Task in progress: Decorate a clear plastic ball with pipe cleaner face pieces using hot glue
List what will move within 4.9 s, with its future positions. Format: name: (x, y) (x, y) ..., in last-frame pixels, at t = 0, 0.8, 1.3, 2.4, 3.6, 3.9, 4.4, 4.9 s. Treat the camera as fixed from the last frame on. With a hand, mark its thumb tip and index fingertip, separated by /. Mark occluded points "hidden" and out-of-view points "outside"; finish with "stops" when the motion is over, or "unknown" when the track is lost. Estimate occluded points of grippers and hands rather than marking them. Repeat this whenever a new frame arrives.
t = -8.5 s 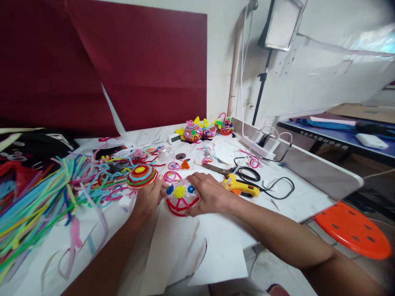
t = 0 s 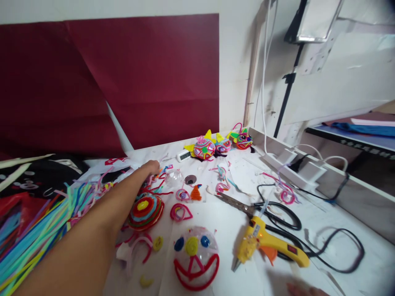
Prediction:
short orange pipe cleaner: hidden (166, 162) (198, 227) (201, 223) (206, 230) (206, 225) (208, 229) (212, 227)
left hand: (162, 171)/(161, 168) (170, 168)/(165, 167) (197, 231)/(193, 227) (199, 228)/(199, 226) (204, 225)/(202, 235) (203, 224)/(203, 230) (206, 229)/(207, 245) (211, 231)/(209, 238)

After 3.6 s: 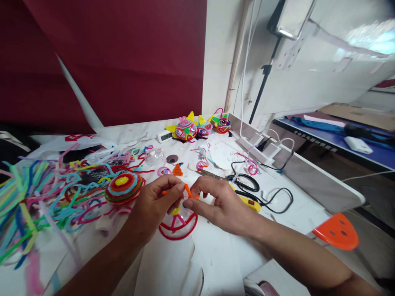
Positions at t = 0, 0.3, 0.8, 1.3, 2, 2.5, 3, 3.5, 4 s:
left hand: (185, 186)/(183, 195) (185, 186)/(184, 192) (187, 188)/(187, 202) (191, 190)/(189, 198) (189, 191)/(186, 197) (188, 189)/(186, 200) (190, 193)/(186, 206) (190, 190)/(189, 201) (190, 192)/(192, 194)
right hand: (186, 202)/(190, 203) (190, 191)/(188, 195) (192, 187)/(193, 197) (195, 194)/(195, 198) (198, 190)/(198, 196) (194, 198)/(197, 198) (196, 186)/(196, 191) (196, 189)/(193, 194) (201, 186)/(195, 190)

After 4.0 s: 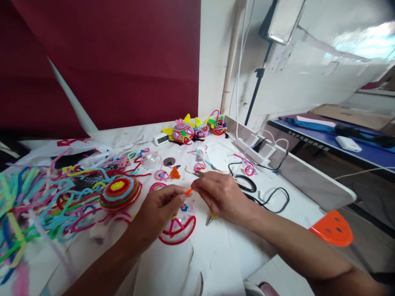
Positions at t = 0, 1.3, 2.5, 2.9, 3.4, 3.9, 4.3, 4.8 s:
short orange pipe cleaner: (189, 192) (185, 202) (181, 197) (183, 199) (185, 200) (185, 200) (181, 196) (184, 199)
left hand: (187, 196)/(190, 197) (190, 192)/(187, 200) (184, 199)/(181, 203) (184, 204)/(184, 205) (184, 206)/(186, 209) (184, 209)/(186, 205) (185, 203)/(181, 207) (187, 206)/(182, 210)
right hand: (198, 189)/(192, 193) (194, 191)/(192, 196) (191, 198)/(187, 201) (188, 201)/(187, 205) (191, 203)/(192, 212) (193, 202)/(191, 209) (188, 204)/(184, 202) (192, 205)/(192, 206)

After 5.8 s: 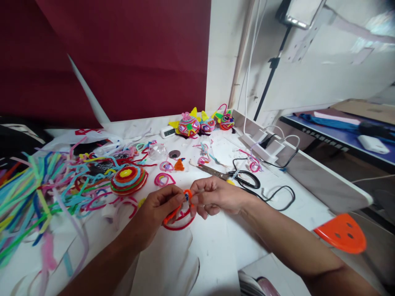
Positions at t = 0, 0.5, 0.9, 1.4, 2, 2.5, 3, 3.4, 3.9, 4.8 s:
clear plastic ball with pipe cleaner face: (180, 214) (180, 214) (180, 214) (174, 209) (170, 209) (161, 217) (153, 231) (161, 228) (159, 218) (160, 217)
short orange pipe cleaner: (186, 192) (182, 183) (183, 176) (193, 179) stops
left hand: (186, 194)/(182, 204) (177, 189)/(176, 189) (169, 206)/(165, 189) (174, 226)/(167, 198) (165, 207)/(158, 192) (154, 198)/(160, 194) (158, 206)/(160, 204) (155, 206)/(158, 206) (147, 198)/(147, 192) (148, 194)/(148, 189)
right hand: (194, 206)/(191, 203) (190, 196)/(191, 192) (187, 173)/(189, 174) (182, 229)/(184, 188) (183, 223)/(180, 187) (180, 222)/(172, 202) (172, 252)/(170, 208) (191, 213)/(189, 196) (190, 201)/(186, 193) (173, 188)/(178, 188)

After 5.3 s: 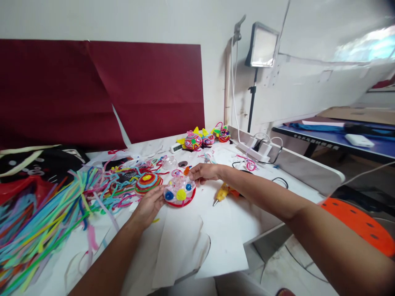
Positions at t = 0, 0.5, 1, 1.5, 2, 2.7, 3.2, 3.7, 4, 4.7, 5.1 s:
right hand: (187, 180)/(186, 181) (188, 179)/(189, 180) (201, 207)/(191, 206) (200, 264)/(196, 261) (200, 263)/(196, 260) (201, 263)/(196, 261) (198, 257)/(198, 258) (200, 261)/(196, 260) (201, 267)/(196, 264) (198, 263)/(196, 260) (198, 267)/(197, 261)

